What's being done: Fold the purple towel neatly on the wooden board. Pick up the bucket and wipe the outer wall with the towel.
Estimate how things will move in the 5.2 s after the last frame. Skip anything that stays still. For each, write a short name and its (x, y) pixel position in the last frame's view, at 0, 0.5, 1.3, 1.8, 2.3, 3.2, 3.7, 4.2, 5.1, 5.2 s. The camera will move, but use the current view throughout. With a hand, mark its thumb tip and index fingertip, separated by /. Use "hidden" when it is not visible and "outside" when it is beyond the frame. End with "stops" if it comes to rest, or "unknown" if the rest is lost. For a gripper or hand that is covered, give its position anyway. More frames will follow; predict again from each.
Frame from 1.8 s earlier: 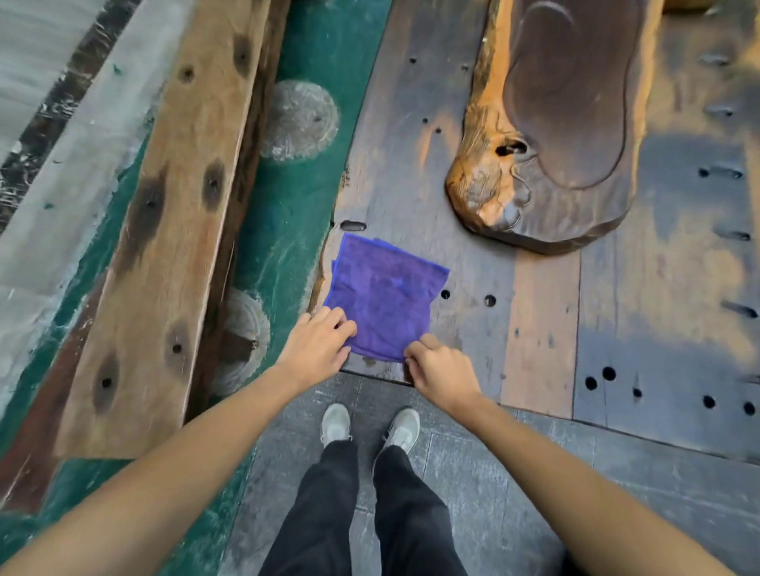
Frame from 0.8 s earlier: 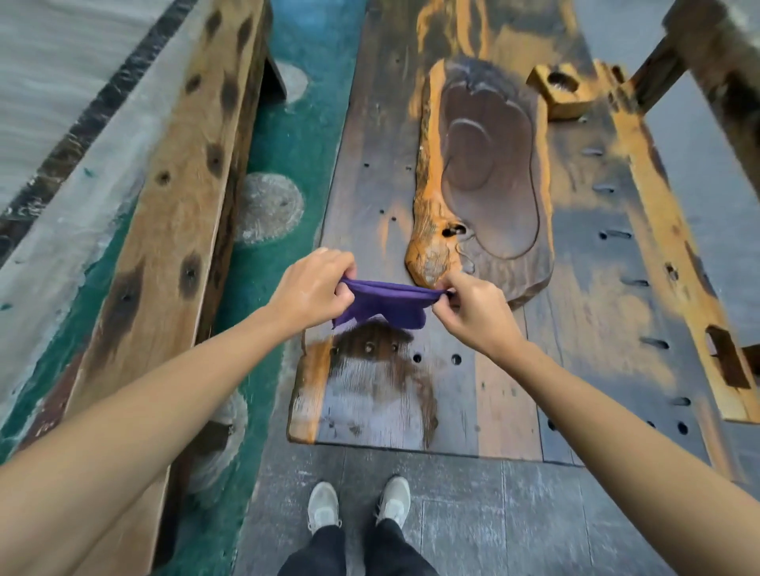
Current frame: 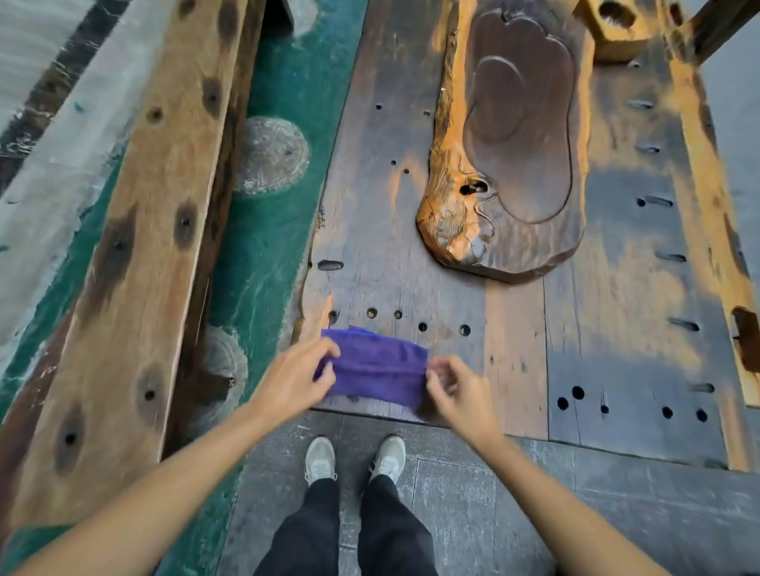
purple towel: (375, 367) (375, 362) (383, 352) (391, 351) (342, 331) (362, 347) (322, 358) (138, 542) (116, 567) (111, 556)
left hand: (325, 367)/(332, 360) (370, 369)/(375, 334) (341, 361)/(341, 357) (350, 347)/(346, 326) (314, 335)/(314, 322) (341, 349)/(337, 313) (238, 414)/(244, 398) outside outside outside
right hand: (430, 377)/(429, 371) (388, 366)/(393, 333) (421, 351)/(415, 338) (412, 344)/(435, 332) (339, 331)/(355, 317) (365, 335)/(398, 311) (316, 361)/(322, 346) (136, 549)/(119, 536) (123, 568)/outside (120, 559)/(92, 568)

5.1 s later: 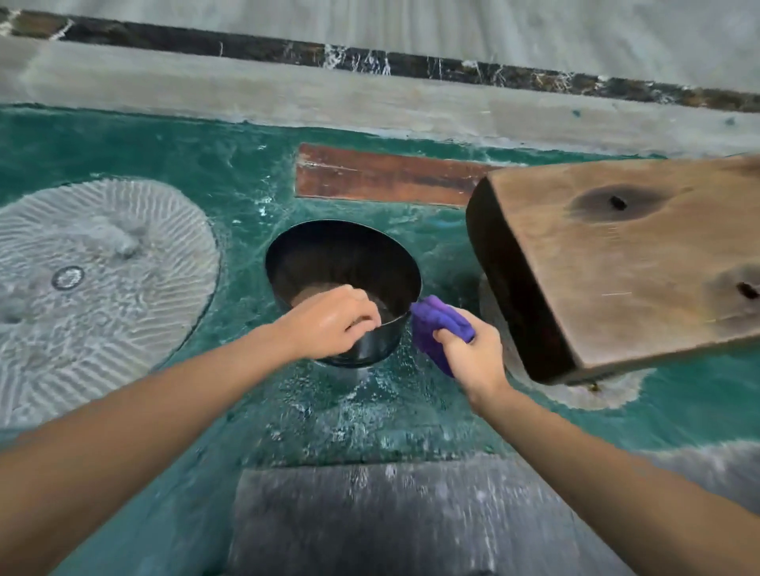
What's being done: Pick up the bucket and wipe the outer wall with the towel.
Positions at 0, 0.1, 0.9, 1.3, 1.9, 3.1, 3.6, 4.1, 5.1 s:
purple towel: (438, 330) (435, 315) (389, 258) (373, 336) (391, 371) (392, 371) (420, 286) (383, 256) (445, 309)
black bucket: (344, 291) (344, 291) (343, 337) (320, 320) (335, 323) (355, 316) (358, 314) (373, 316) (372, 325)
left hand: (372, 323)/(375, 324) (367, 330)/(376, 326) (337, 257)/(356, 248) (304, 236)/(318, 224) (287, 269)/(315, 257) (323, 239)/(344, 230) (296, 249)/(313, 248) (333, 237)/(350, 236) (326, 251)/(316, 266)
right hand: (440, 341)/(427, 304) (439, 329)/(426, 294) (392, 270)/(377, 237) (376, 354)/(363, 340) (394, 380)/(371, 357) (401, 404)/(384, 379) (430, 282)/(421, 285) (382, 275)/(377, 239) (446, 309)/(438, 292)

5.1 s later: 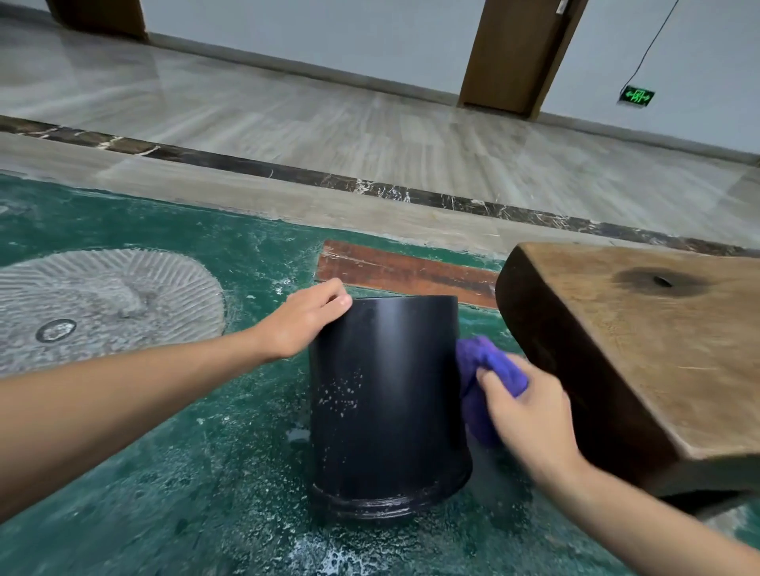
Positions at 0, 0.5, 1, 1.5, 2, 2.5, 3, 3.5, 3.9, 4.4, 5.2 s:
purple towel: (486, 380) (441, 329) (420, 505) (452, 390) (436, 327) (435, 271) (415, 432) (482, 331) (425, 279) (427, 442) (454, 282)
black bucket: (388, 406) (421, 408) (418, 396) (349, 403) (351, 379) (376, 372) (368, 356) (378, 365) (385, 362) (384, 352) (410, 361)
left hand: (351, 295)/(337, 314) (406, 309)/(421, 314) (396, 297)/(415, 295) (374, 285)/(395, 289) (371, 257)/(386, 253) (369, 271)/(396, 268) (360, 257)/(381, 255) (352, 271)/(352, 286) (369, 266)/(368, 284) (371, 264)/(371, 280) (379, 276)/(369, 298)
right hand: (487, 380)/(476, 357) (432, 347)/(432, 308) outside/(410, 520) (457, 365)/(464, 390) (436, 310)/(431, 317) (425, 270)/(428, 239) (420, 457)/(400, 431) (483, 320)/(474, 305) (417, 281)/(415, 254) (434, 501)/(416, 444) (441, 278)/(446, 252)

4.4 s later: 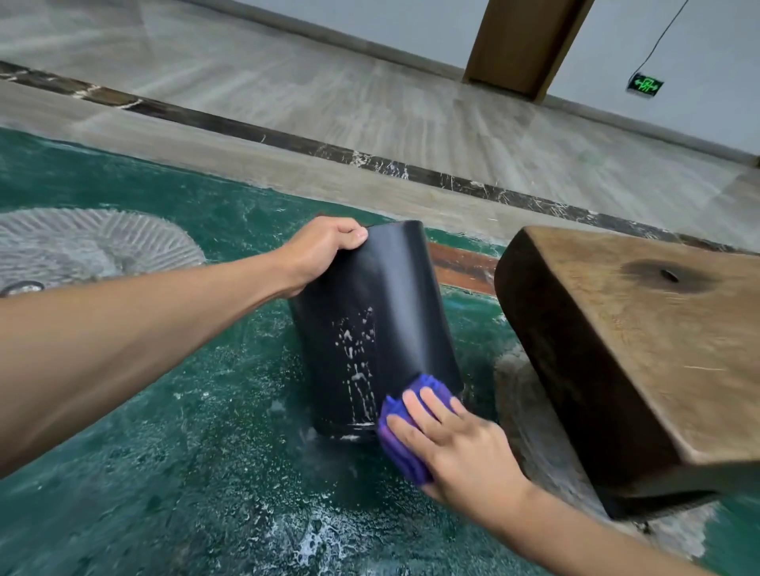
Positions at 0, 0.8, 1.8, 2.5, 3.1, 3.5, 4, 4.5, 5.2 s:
purple towel: (413, 428) (454, 262) (442, 384) (433, 317) (366, 432) (397, 446) (448, 321) (374, 365) (498, 351)
black bucket: (374, 333) (401, 344) (384, 318) (343, 392) (335, 382) (340, 376) (369, 389) (366, 381) (402, 405)
left hand: (365, 237)/(364, 254) (373, 251)/(361, 274) (336, 249)/(334, 270) (330, 280)/(341, 292) (331, 275)/(343, 279) (302, 269)/(303, 288) (341, 272)/(367, 283) (351, 268)/(378, 277) (423, 286)/(443, 285)
right hand: (417, 488)/(403, 429) (440, 257)/(447, 229) (438, 401)/(419, 372) (427, 295)/(427, 281) (369, 496)/(344, 435) (392, 514)/(371, 447) (443, 294)/(448, 303) (372, 404)/(354, 360) (500, 330)/(498, 338)

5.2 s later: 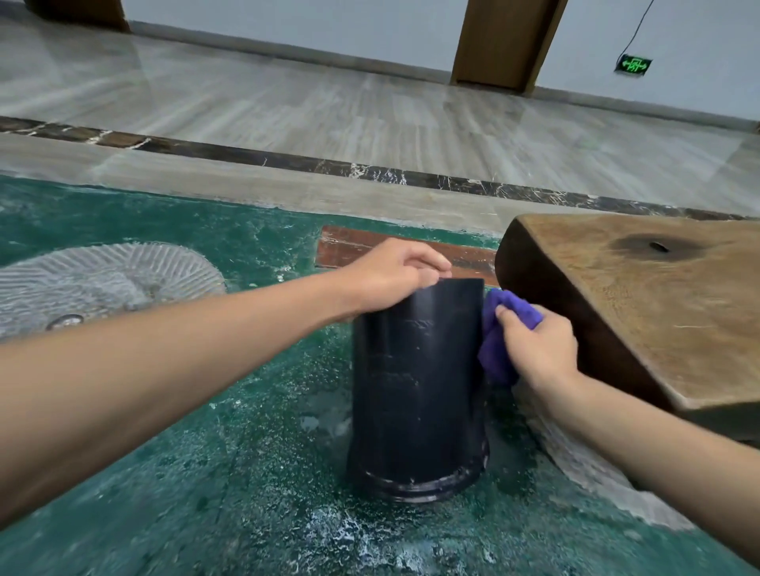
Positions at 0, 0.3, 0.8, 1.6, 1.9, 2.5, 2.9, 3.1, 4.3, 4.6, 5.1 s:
purple towel: (503, 333) (488, 300) (431, 347) (504, 341) (420, 322) (378, 407) (425, 404) (444, 367) (403, 455) (450, 327) (404, 373)
black bucket: (419, 387) (425, 385) (417, 348) (412, 376) (361, 399) (331, 366) (330, 366) (339, 368) (321, 356) (320, 355) (317, 350)
left hand: (427, 279)/(446, 276) (400, 272)/(375, 311) (393, 261)/(385, 275) (404, 264)/(390, 282) (356, 275)/(351, 293) (330, 246)/(322, 246) (324, 262)/(319, 268) (315, 275)/(305, 289) (282, 265)/(283, 265) (286, 261)/(276, 255) (275, 259)/(274, 254)
right hand: (503, 313)/(502, 320) (480, 280)/(483, 269) (432, 377)/(418, 346) (506, 318)/(500, 326) (411, 298)/(405, 306) (371, 460)/(358, 414) (419, 450)/(395, 411) (444, 378)/(418, 359) (410, 470)/(384, 440) (454, 318)/(444, 306) (405, 397)/(406, 349)

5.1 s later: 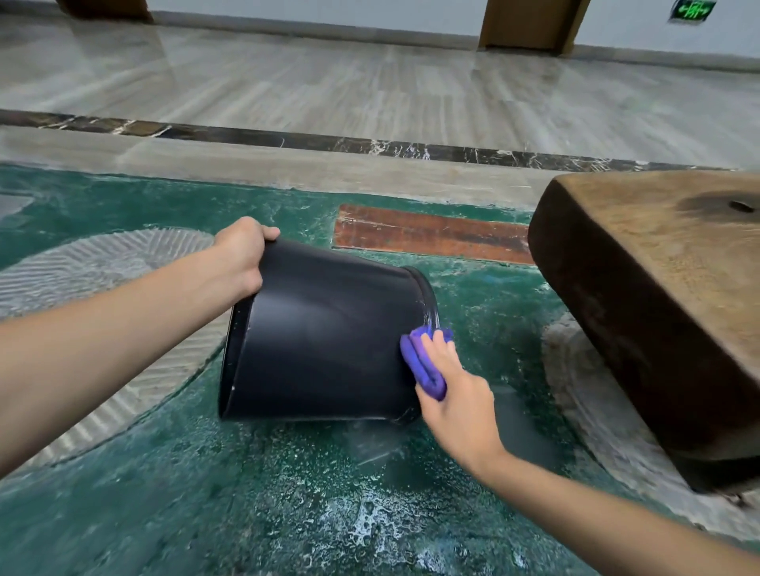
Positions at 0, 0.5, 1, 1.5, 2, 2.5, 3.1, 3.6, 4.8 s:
purple towel: (424, 360) (457, 380) (457, 394) (467, 377) (455, 302) (405, 306) (467, 292) (416, 330) (467, 296)
black bucket: (328, 335) (353, 328) (369, 310) (352, 319) (339, 316) (330, 297) (312, 300) (319, 294) (338, 270)
left hand: (280, 237)/(279, 232) (329, 216)/(332, 220) (303, 320)/(317, 309) (273, 272)/(311, 257) (274, 255)/(303, 240) (272, 230)/(274, 209) (231, 241)/(244, 231) (242, 230)/(248, 219) (252, 221)/(277, 215)
right hand: (425, 387)/(426, 334) (443, 366)/(443, 347) (443, 377)/(444, 360) (455, 357)/(456, 346) (444, 276)/(451, 280) (398, 321)/(393, 279) (460, 273)/(457, 266) (409, 348)/(396, 315) (444, 269)/(454, 271)

